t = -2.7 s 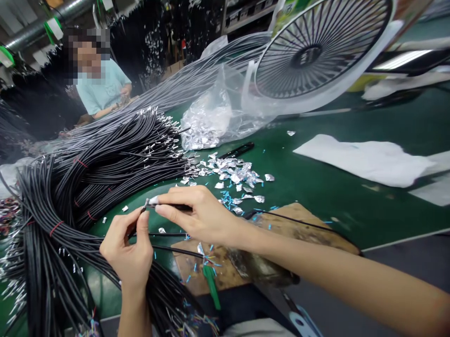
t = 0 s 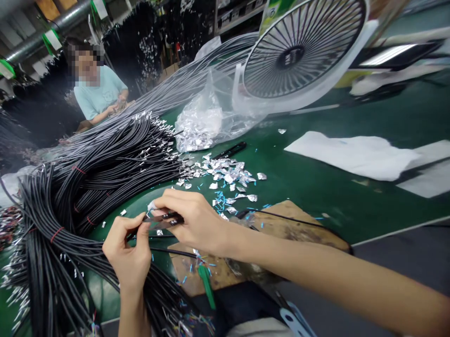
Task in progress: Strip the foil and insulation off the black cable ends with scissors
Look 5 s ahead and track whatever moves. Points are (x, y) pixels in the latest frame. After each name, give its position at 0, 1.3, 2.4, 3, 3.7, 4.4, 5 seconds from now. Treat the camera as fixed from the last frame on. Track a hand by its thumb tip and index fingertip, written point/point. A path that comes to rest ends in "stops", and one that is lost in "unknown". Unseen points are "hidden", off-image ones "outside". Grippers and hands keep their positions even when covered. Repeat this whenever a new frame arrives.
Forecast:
small dark thread snips: (169, 217) (167, 201) (167, 202) (169, 203) (165, 219) (167, 219) (168, 216)
left hand: (144, 221)/(147, 222) (141, 223)/(147, 229) (141, 224)/(149, 227) (136, 227)/(137, 224) (135, 226)/(139, 237) (135, 229)/(137, 228) (135, 224)/(141, 222)
right hand: (162, 213)/(154, 218) (149, 211)/(168, 222) (158, 211)/(167, 220) (152, 210)/(145, 200) (150, 219)/(141, 228) (150, 217)/(141, 226) (150, 212)/(142, 215)

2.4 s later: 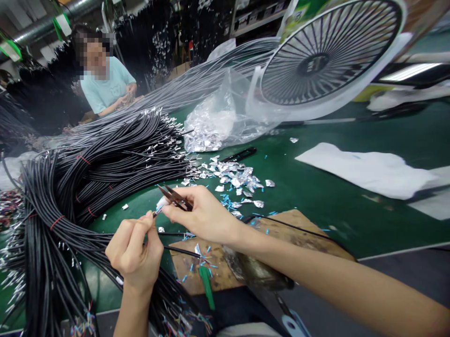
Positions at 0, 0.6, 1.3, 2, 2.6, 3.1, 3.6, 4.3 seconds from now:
small dark thread snips: (176, 198) (179, 199) (174, 215) (176, 215) (177, 212) (183, 206) (173, 194) (185, 190)
black cable with exposed wires: (149, 220) (141, 221) (139, 225) (140, 224) (141, 217) (142, 218) (149, 221) (147, 221)
left hand: (145, 218)/(155, 221) (141, 221)/(143, 218) (140, 219)/(144, 231) (141, 223)/(143, 222) (141, 217)/(146, 216) (140, 213)/(150, 227) (153, 215)/(156, 217) (152, 219)/(159, 224)
right hand: (165, 206)/(174, 216) (161, 204)/(153, 194) (159, 213)/(147, 222) (159, 212)/(148, 220) (159, 206)/(149, 209) (159, 203)/(158, 217) (153, 215)/(166, 215) (167, 181)/(176, 194)

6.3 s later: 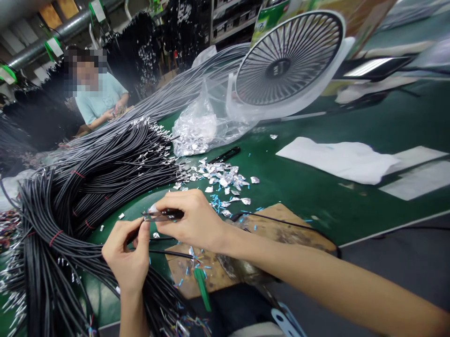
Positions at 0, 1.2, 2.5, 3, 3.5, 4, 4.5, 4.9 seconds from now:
small dark thread snips: (164, 215) (164, 221) (166, 219) (166, 217) (168, 217) (167, 210) (167, 215) (165, 206)
left hand: (145, 223)/(147, 221) (145, 225)/(146, 227) (134, 229)/(136, 230) (138, 228)/(138, 228) (134, 226)/(143, 229) (142, 225)/(144, 223) (143, 226)/(144, 225) (150, 225)/(153, 227)
right hand: (152, 217)/(149, 219) (154, 221)/(152, 222) (147, 217)/(143, 226) (148, 215)/(144, 224) (149, 214)/(145, 221) (147, 213)/(152, 218) (150, 218)/(150, 224) (155, 219)/(159, 223)

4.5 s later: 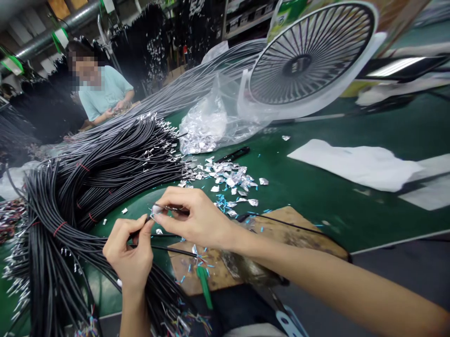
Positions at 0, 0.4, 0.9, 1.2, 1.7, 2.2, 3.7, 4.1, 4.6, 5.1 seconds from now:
small dark thread snips: (173, 211) (171, 201) (168, 206) (168, 199) (172, 195) (175, 191) (177, 195) (166, 211) (170, 207) (173, 194)
black cable with exposed wires: (143, 226) (147, 227) (146, 222) (146, 224) (146, 224) (148, 224) (143, 223) (145, 227) (144, 226) (130, 229)
left hand: (148, 220)/(149, 220) (154, 220)/(158, 222) (153, 219)/(156, 224) (153, 219)/(157, 225) (152, 221)/(157, 230) (151, 219)/(159, 239) (147, 220)/(153, 225) (153, 221)/(160, 222) (151, 220)/(159, 232) (145, 219)/(145, 219)
right hand: (156, 213)/(155, 218) (160, 214)/(165, 218) (165, 208)/(165, 212) (156, 215)/(163, 216) (149, 209)/(162, 210) (165, 190)/(170, 200) (154, 208)/(165, 212) (148, 212)/(162, 217) (154, 211)/(169, 224) (148, 205)/(156, 207)

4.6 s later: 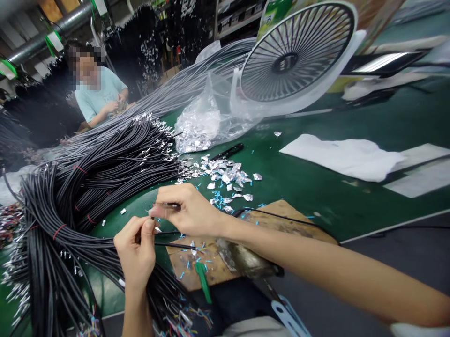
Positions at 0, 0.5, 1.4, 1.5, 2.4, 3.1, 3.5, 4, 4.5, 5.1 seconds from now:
small dark thread snips: (167, 205) (170, 192) (169, 199) (170, 199) (169, 199) (175, 187) (176, 188) (174, 203) (170, 210) (166, 223)
black cable with exposed wires: (143, 225) (129, 228) (135, 233) (135, 233) (135, 232) (139, 222) (140, 224) (142, 224) (144, 225) (142, 231)
left hand: (149, 218)/(157, 230) (143, 218)/(143, 218) (147, 218)/(149, 216) (147, 218)/(150, 217) (146, 215)/(149, 212) (147, 217)/(149, 216) (147, 217)/(153, 217) (150, 217)/(154, 217) (153, 219)/(156, 220) (153, 224)/(156, 222)
right hand: (151, 209)/(167, 222) (145, 203)/(154, 205) (148, 215)/(163, 222) (149, 214)/(163, 223) (146, 215)/(165, 224) (148, 201)/(159, 206) (154, 205)/(156, 205) (159, 211)/(156, 215) (157, 209)/(155, 215) (157, 215)/(150, 215)

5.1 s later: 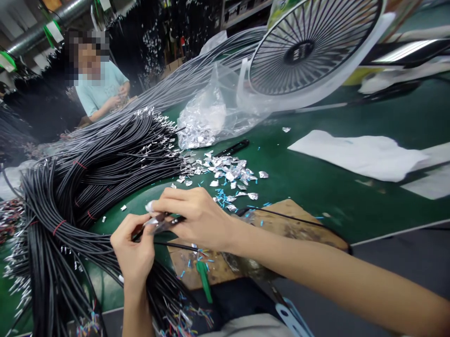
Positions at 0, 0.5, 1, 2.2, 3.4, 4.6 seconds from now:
small dark thread snips: (166, 222) (164, 216) (168, 218) (164, 221) (160, 224) (169, 199)
black cable with exposed wires: (141, 229) (130, 233) (133, 233) (138, 233) (141, 231) (142, 227)
left hand: (153, 223)/(156, 221) (132, 227)/(134, 232) (136, 228)/(136, 232) (146, 222)/(157, 231) (150, 222)/(155, 232) (151, 217)/(156, 225)
right hand: (156, 214)/(149, 213) (149, 220)/(142, 219) (149, 221)/(144, 226) (157, 218)/(159, 227) (164, 210)/(158, 218) (152, 211)/(156, 212)

